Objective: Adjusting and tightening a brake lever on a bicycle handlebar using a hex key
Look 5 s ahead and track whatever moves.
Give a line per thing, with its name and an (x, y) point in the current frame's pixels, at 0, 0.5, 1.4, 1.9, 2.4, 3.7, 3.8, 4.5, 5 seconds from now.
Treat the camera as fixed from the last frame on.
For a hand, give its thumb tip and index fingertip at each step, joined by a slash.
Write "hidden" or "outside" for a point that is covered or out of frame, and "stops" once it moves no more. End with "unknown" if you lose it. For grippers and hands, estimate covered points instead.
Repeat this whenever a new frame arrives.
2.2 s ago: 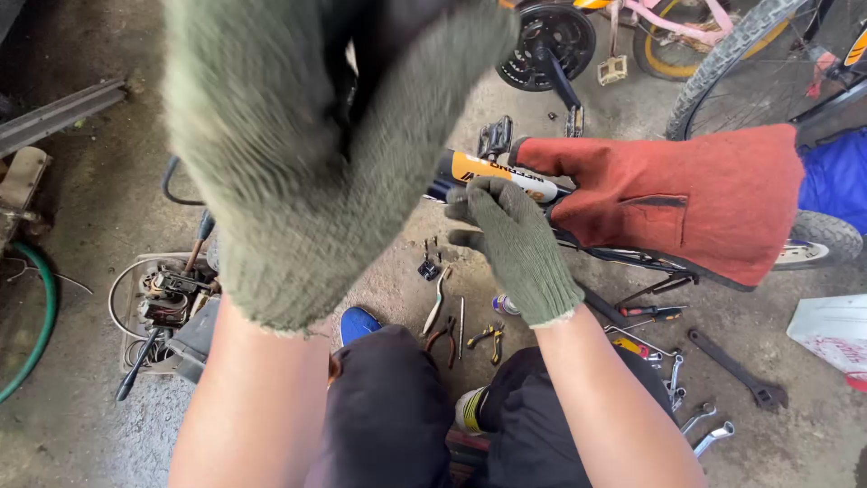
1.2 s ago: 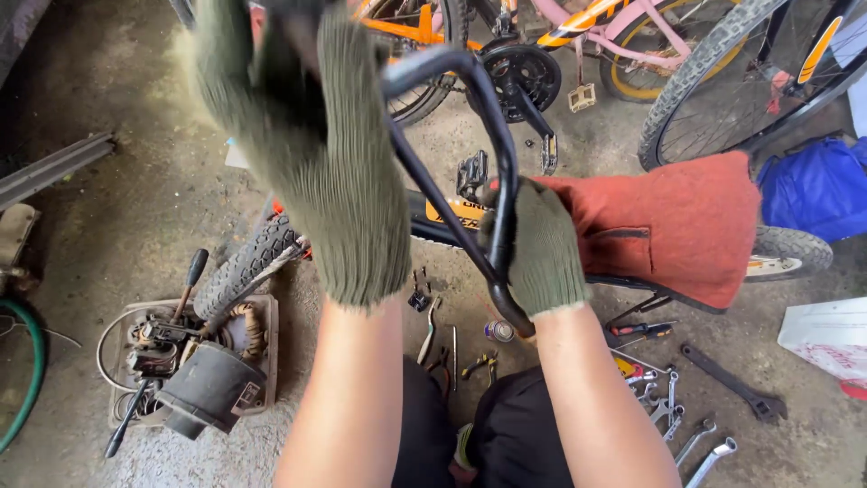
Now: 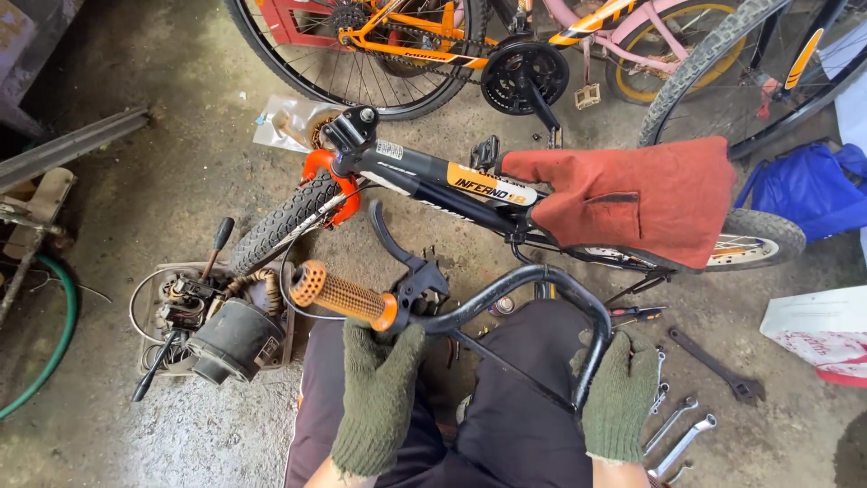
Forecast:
black handlebar with orange grips and brake lever: (528, 275) (539, 297) (521, 268) (487, 245) (499, 245) (494, 234) (495, 234) (490, 238) (485, 237)
left hand: (416, 339)/(393, 307) (405, 321)/(410, 302) (374, 323)/(375, 298) (338, 340)/(342, 317) (364, 328)/(368, 323) (368, 316)/(371, 303) (351, 314)/(374, 302) (392, 303)/(377, 295) (367, 321)/(373, 309)
right hand: (619, 340)/(612, 335) (642, 365)/(614, 371) (617, 320)/(611, 311) (577, 274)/(568, 272) (522, 296)/(540, 290) (391, 317)/(382, 292) (390, 317)/(377, 295) (390, 325)/(370, 299) (388, 324)/(382, 303)

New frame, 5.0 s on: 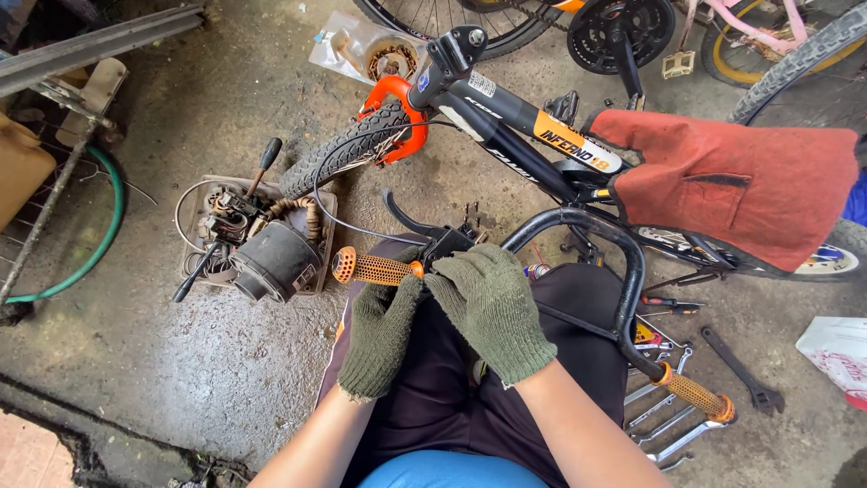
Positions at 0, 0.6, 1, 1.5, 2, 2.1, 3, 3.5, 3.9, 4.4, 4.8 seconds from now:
black handlebar with orange grips and brake lever: (558, 217) (555, 218) (551, 219) (520, 237) (524, 309) (529, 310) (458, 317) (467, 305) (469, 306) (482, 307) (487, 303)
left hand: (416, 282)/(421, 271) (416, 284)/(422, 276) (415, 286)/(420, 275) (439, 352)/(441, 322) (489, 350)/(484, 294) (492, 342)/(489, 290) (417, 327)/(425, 300) (427, 303)/(435, 266) (445, 305)/(443, 256) (443, 289)/(466, 262) (441, 284)/(469, 268)
right hand: (440, 291)/(436, 268) (430, 293)/(431, 265) (437, 291)/(431, 268) (498, 318)/(486, 298) (557, 295)/(559, 255) (569, 286)/(569, 254) (474, 309)/(460, 280) (476, 284)/(464, 255) (480, 286)/(468, 257) (486, 273)/(474, 247) (488, 274)/(478, 244)

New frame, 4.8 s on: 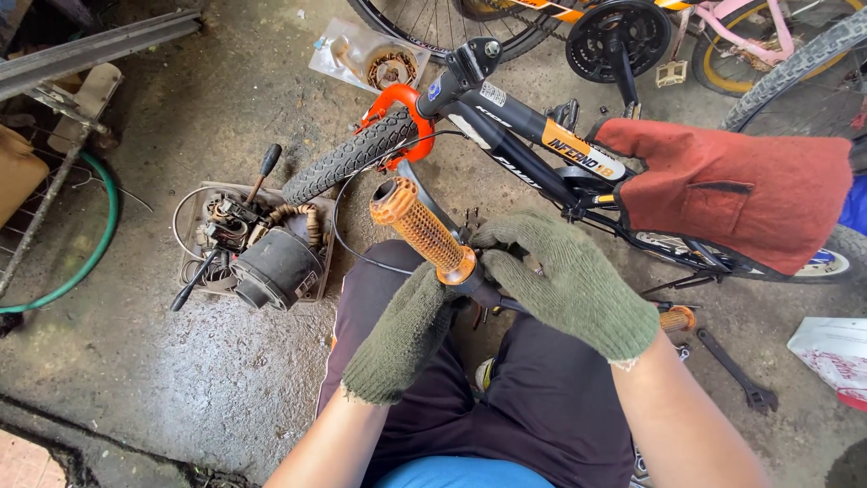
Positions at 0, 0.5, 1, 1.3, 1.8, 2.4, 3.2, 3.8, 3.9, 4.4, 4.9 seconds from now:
black handlebar with orange grips and brake lever: (493, 296) (531, 293) (512, 293) (519, 308) (525, 299) (546, 302) (529, 293) (467, 289) (493, 284) (505, 299) (488, 300)
left hand: (447, 277)/(474, 262) (453, 264)/(454, 249) (478, 266)/(483, 220) (466, 259)/(471, 236) (455, 264)/(453, 240) (422, 278)/(417, 249) (403, 291)/(401, 269) (398, 288)/(394, 268) (396, 290)/(395, 270) (417, 271)/(414, 257) (411, 242)/(407, 233)
right hand: (495, 266)/(485, 237) (472, 273)/(488, 214) (489, 267)/(494, 209) (497, 262)/(496, 216) (468, 277)/(470, 223) (430, 274)/(436, 228) (421, 244)/(418, 258) (483, 305)/(477, 268) (523, 339)/(513, 304) (520, 355)/(518, 321) (504, 356)/(507, 322)

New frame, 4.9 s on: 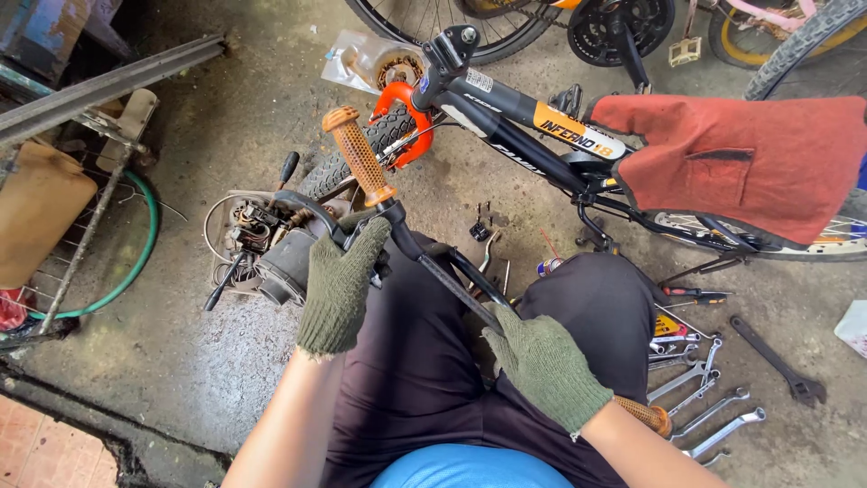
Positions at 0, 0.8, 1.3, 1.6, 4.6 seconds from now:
black handlebar with orange grips and brake lever: (467, 282) (457, 290) (455, 309) (459, 310) (404, 236)
left hand: (381, 228)/(382, 221) (390, 191)/(400, 203) (390, 222)/(397, 222) (406, 219)/(423, 217) (334, 231)/(342, 222)
right hand: (491, 337)/(493, 304) (486, 345)/(480, 324) (484, 374)/(469, 359) (488, 373)/(468, 361) (415, 170)/(417, 180)

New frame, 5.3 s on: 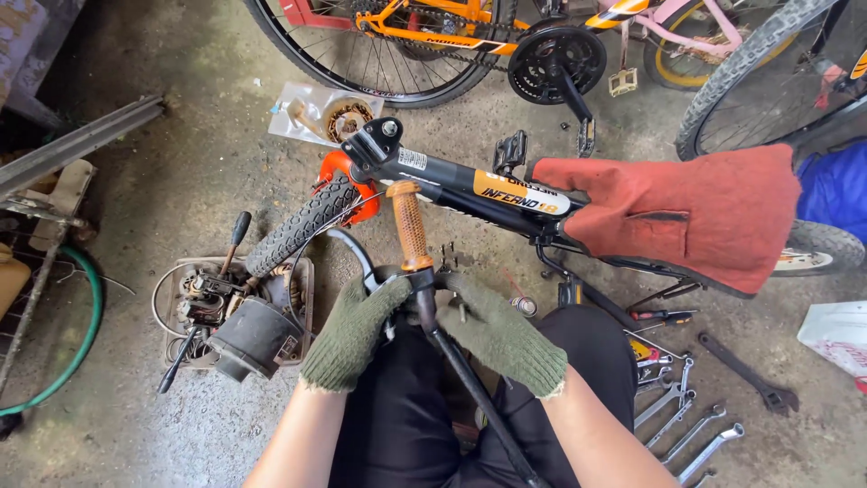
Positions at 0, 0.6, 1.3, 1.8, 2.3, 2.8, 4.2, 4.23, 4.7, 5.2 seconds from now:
black handlebar with orange grips and brake lever: (467, 380) (511, 438) (602, 424) (609, 394) (607, 384) (619, 351) (548, 344) (551, 340) (553, 331) (530, 320)
long silver hex key: (461, 312) (497, 383) (638, 380) (599, 367) (564, 355) (533, 345) (554, 430) (553, 433) (615, 454) (581, 445)
left hand: (415, 292)/(411, 287) (464, 323)/(454, 321) (474, 326)/(484, 321) (489, 329)/(508, 321) (493, 332)/(496, 317) (491, 338)/(486, 317) (475, 334)/(475, 305) (474, 332)/(475, 303) (458, 306)/(464, 286) (453, 290)/(433, 273)
right hand: (444, 319)/(439, 294) (467, 378)/(471, 361) (515, 373)/(525, 345) (493, 370)/(530, 340) (483, 366)/(509, 338) (486, 331)/(521, 299) (520, 418)/(534, 377) (521, 426)/(538, 383) (520, 400)/(531, 375) (480, 386)/(500, 381)

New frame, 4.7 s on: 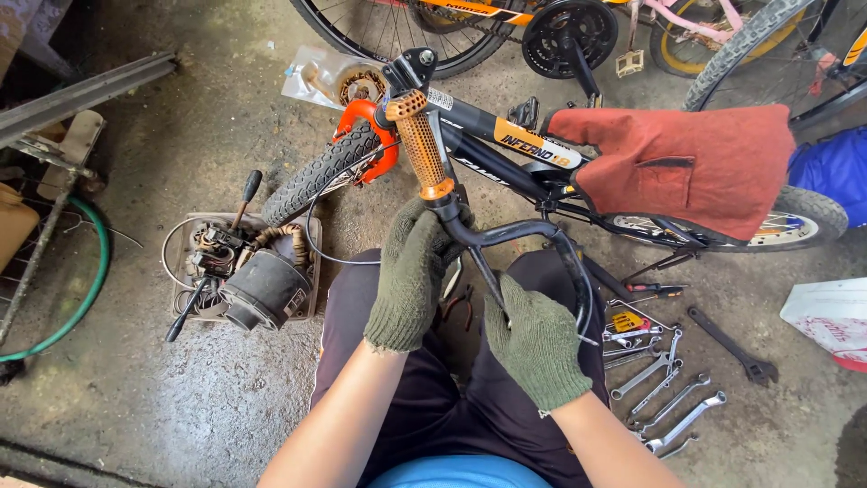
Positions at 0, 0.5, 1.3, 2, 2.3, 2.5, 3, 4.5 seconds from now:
black handlebar with orange grips and brake lever: (522, 230) (498, 223) (483, 229) (473, 230) (485, 226) (511, 221) (551, 213) (554, 206)
long silver hex key: (583, 338) (551, 337) (499, 250) (452, 174) (458, 166) (494, 167) hidden (677, 149)
left hand: (426, 213)/(431, 195) (420, 195)/(398, 184) (409, 210)/(379, 201) (422, 215)/(391, 206) (414, 222)/(392, 209) (445, 204)/(409, 188) (459, 190)/(441, 165) (453, 130)/(465, 117)
right hand: (492, 300)/(502, 277) (453, 295)/(472, 288) (527, 225)/(533, 200) (536, 139)/(541, 126) (508, 140)/(488, 110) (571, 110)/(574, 89) (589, 268)/(577, 269) (807, 114)/(775, 124)

